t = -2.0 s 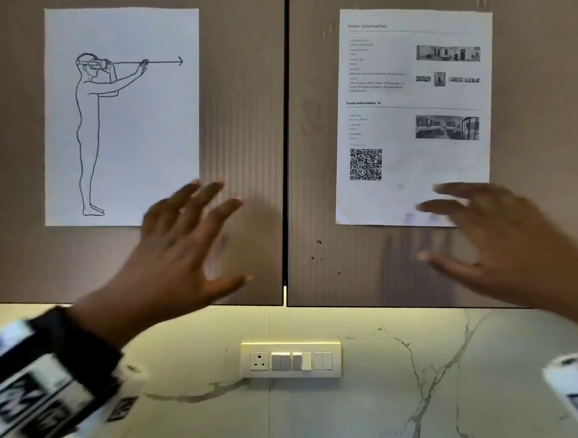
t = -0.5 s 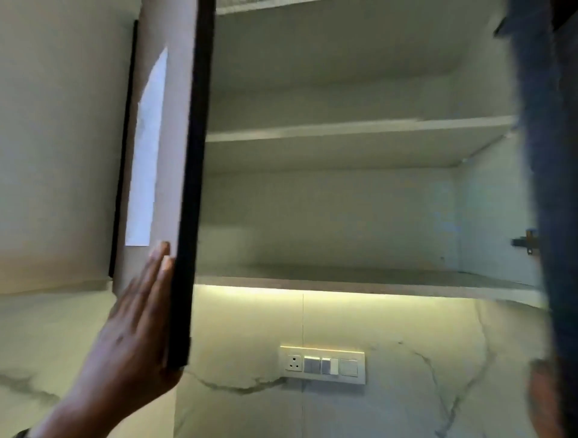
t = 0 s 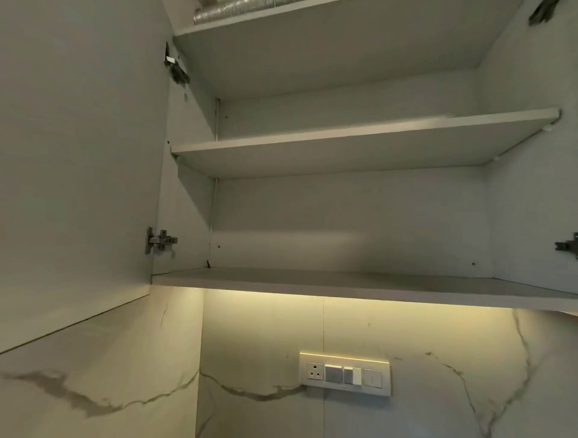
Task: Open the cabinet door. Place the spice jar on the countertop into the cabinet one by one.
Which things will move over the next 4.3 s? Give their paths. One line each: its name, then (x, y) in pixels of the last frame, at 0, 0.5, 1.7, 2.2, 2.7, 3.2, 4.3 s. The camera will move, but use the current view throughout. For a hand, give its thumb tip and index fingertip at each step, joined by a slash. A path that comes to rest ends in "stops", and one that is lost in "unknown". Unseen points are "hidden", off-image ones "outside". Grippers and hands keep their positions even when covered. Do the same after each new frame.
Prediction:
silver-lid clear jar with a little dark spice: hidden hidden outside outside outside (202, 395) (205, 229)

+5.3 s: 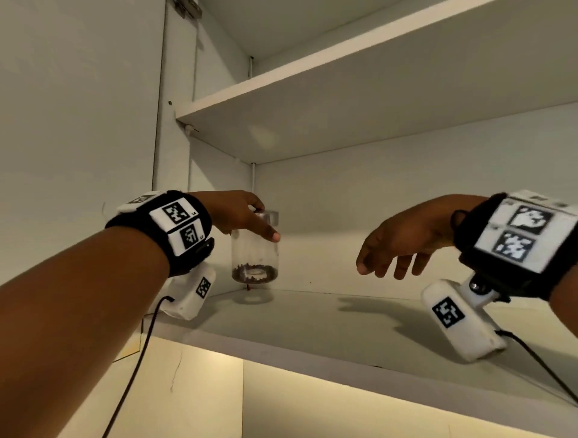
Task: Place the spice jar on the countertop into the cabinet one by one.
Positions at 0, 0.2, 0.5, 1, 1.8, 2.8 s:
silver-lid clear jar with a little dark spice: (256, 247) (258, 257) (258, 272) (258, 271) (261, 270) (246, 275)
left hand: (279, 236)/(264, 213) (282, 248)/(265, 224) (278, 258)/(261, 238) (275, 265)/(259, 245) (281, 283)/(273, 251) (266, 347)/(258, 313)
right hand: (362, 275)/(367, 271) (371, 278)/(371, 270) (385, 288)/(374, 277) (383, 288)/(374, 278) (381, 288)/(372, 277) (280, 334)/(274, 287)

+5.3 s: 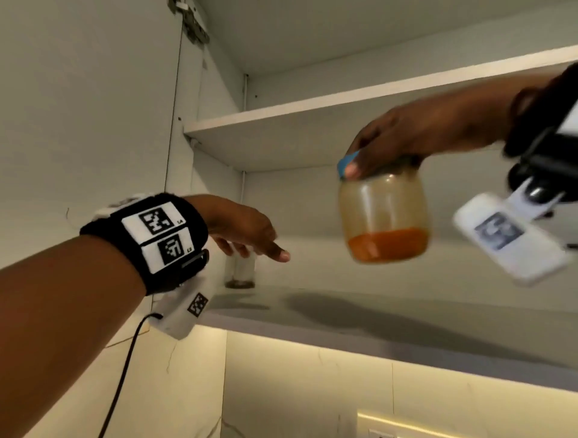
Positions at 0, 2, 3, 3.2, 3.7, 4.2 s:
teal-lid jar of orange powder: (383, 210) (273, 267) stops
left hand: (290, 258)/(276, 240) (289, 280)/(266, 261) (342, 370)/(314, 321) (368, 409)/(330, 335) outside outside
right hand: (341, 197)/(344, 186) (363, 284)/(364, 268) (375, 368)/(376, 356) outside outside outside

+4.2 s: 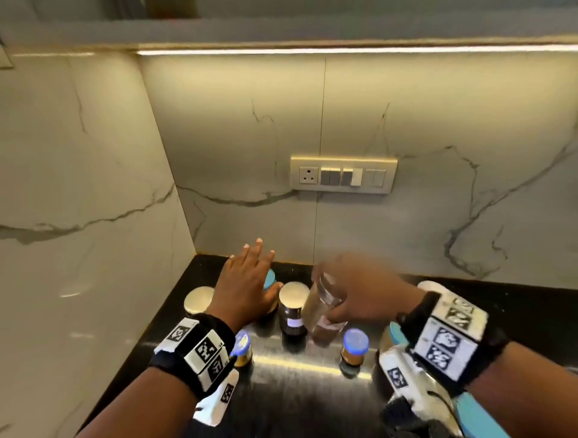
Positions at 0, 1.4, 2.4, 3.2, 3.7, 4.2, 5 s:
silver-lid jar labeled cinnamon: (324, 304) outside outside outside outside stops
silver-lid jar of green seeds: (429, 402) (429, 402) (429, 402) (429, 402) (429, 402) (429, 402) (410, 410)
left hand: (282, 283)/(273, 247) outside outside outside outside (393, 227)/(384, 216) (373, 371)/(370, 357)
right hand: (326, 322)/(312, 279) outside outside outside outside (390, 223)/(383, 197) (411, 430)/(393, 372)

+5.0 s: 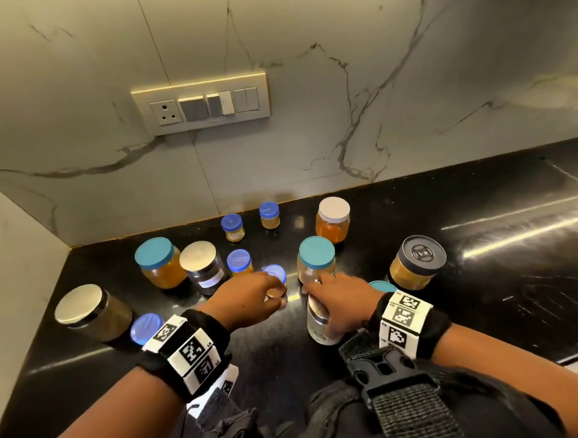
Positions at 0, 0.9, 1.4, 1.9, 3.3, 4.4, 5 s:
silver-lid jar of green seeds: (324, 320) hidden hidden outside outside outside outside
teal-lid jar of tan powder: (382, 289) (382, 289) (382, 289) (382, 289) (382, 289) (382, 289) (374, 313)

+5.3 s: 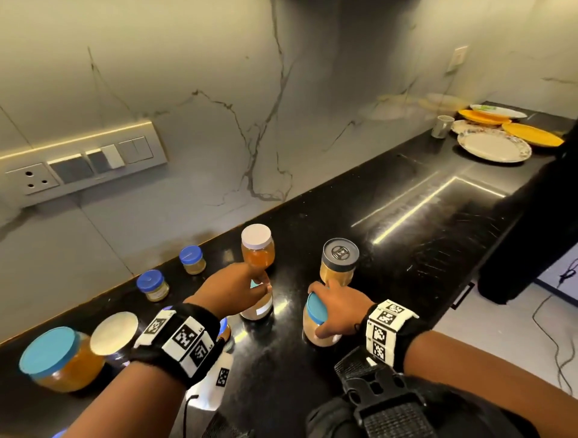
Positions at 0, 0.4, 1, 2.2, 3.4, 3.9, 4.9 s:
teal-lid jar of tan powder: (321, 321) (315, 247) hidden outside outside outside hidden
left hand: (271, 286)/(270, 283) (246, 238)/(249, 232) unknown
right hand: (316, 336)/(312, 293) (301, 256)/(295, 204) unknown

